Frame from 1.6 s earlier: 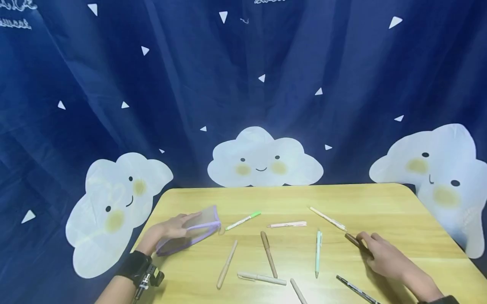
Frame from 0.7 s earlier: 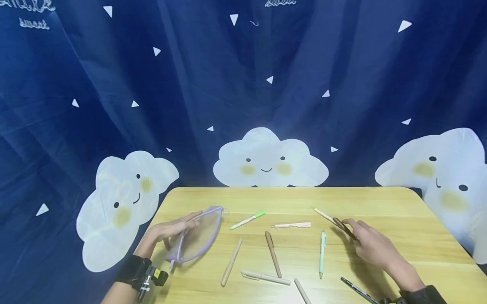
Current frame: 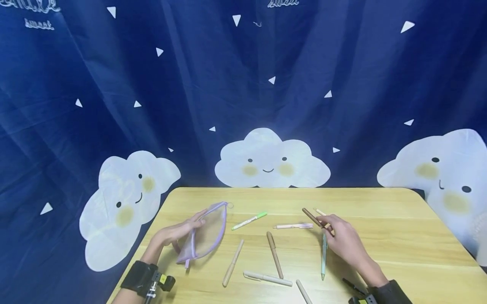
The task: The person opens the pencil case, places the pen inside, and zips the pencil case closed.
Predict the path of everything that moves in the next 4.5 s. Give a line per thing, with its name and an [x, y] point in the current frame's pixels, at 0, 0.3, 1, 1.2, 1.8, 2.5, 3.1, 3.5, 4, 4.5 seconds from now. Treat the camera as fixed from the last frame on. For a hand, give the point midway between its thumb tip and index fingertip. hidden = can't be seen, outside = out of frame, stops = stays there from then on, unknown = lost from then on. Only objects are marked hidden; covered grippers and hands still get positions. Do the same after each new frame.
dark brown pen: [317, 222] [304, 224] [275, 225] [268, 224] [239, 227] [221, 228] [205, 227] hidden hidden hidden
right hand: [320, 225] [308, 228] [278, 229] [269, 228] [238, 226] [220, 225] [217, 226] [229, 224] [267, 222] [297, 233]

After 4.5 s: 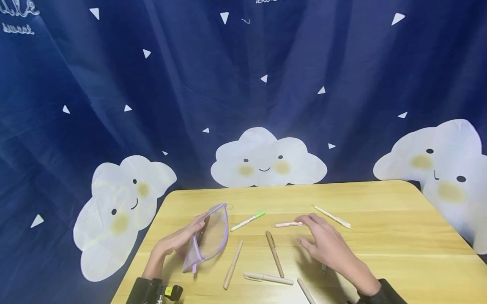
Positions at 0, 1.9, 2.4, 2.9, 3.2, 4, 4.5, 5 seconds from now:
black pen: [364, 289] [364, 289] [361, 275] [360, 266] [349, 253] [323, 234] [302, 229] [283, 232]

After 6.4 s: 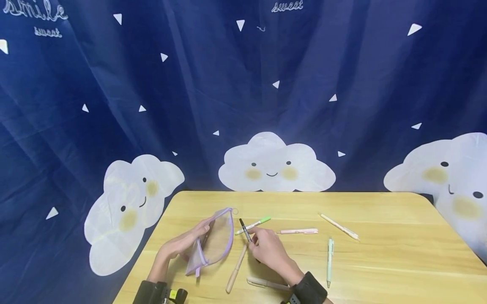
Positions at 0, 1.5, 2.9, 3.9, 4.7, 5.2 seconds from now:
black pen: [248, 236] [209, 237] stops
cream white pen: [339, 226] [339, 226] [339, 226] [337, 224] [333, 220] [321, 216]
right hand: [247, 240] [221, 232] [329, 219] [336, 226] [332, 219] [319, 217]

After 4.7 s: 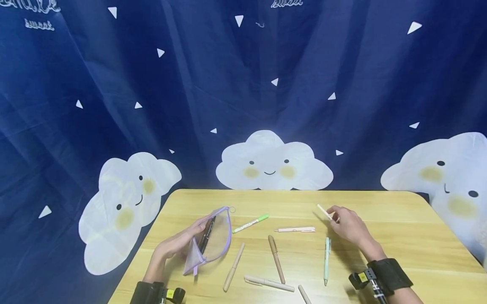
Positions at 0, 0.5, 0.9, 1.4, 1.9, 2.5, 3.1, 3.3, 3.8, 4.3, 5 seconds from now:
cream white pen: [331, 219] [319, 215] [305, 218] [285, 219] [268, 224] [245, 236] [216, 237] [210, 239] stops
right hand: [329, 218] [317, 215] [303, 216] [283, 218] [266, 223] [244, 238] [219, 238] [217, 240] [240, 238] [276, 249] [328, 235]

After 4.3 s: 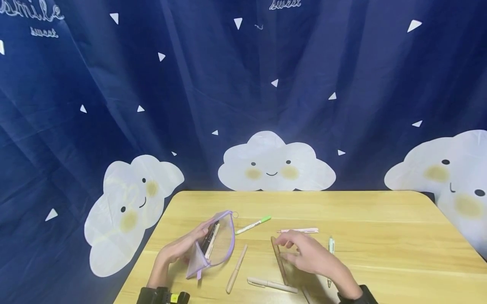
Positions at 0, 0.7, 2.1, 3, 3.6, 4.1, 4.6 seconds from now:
mint green pen: [331, 258] [331, 258] [315, 246] [290, 231] [269, 238] [242, 246] [219, 244]
right hand: [278, 250] [331, 236] [326, 243] [304, 232] [281, 240] [253, 244] [228, 241]

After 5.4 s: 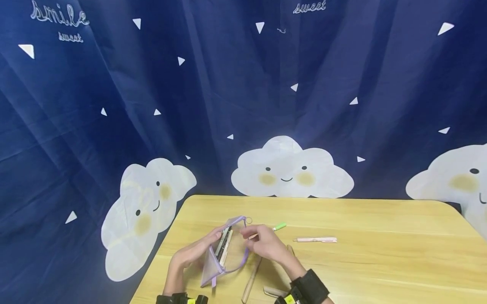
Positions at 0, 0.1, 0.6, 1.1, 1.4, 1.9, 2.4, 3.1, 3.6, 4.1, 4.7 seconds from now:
pale pink pen: [316, 240] [316, 240] [316, 240] [316, 240] [315, 235] [320, 235] [322, 231] [293, 236] [264, 249] [239, 246] hidden
right hand: [243, 241] [250, 239] [296, 228] [305, 236] [308, 241] [315, 241] [317, 235] [288, 239] [260, 248] [238, 244] [264, 242]

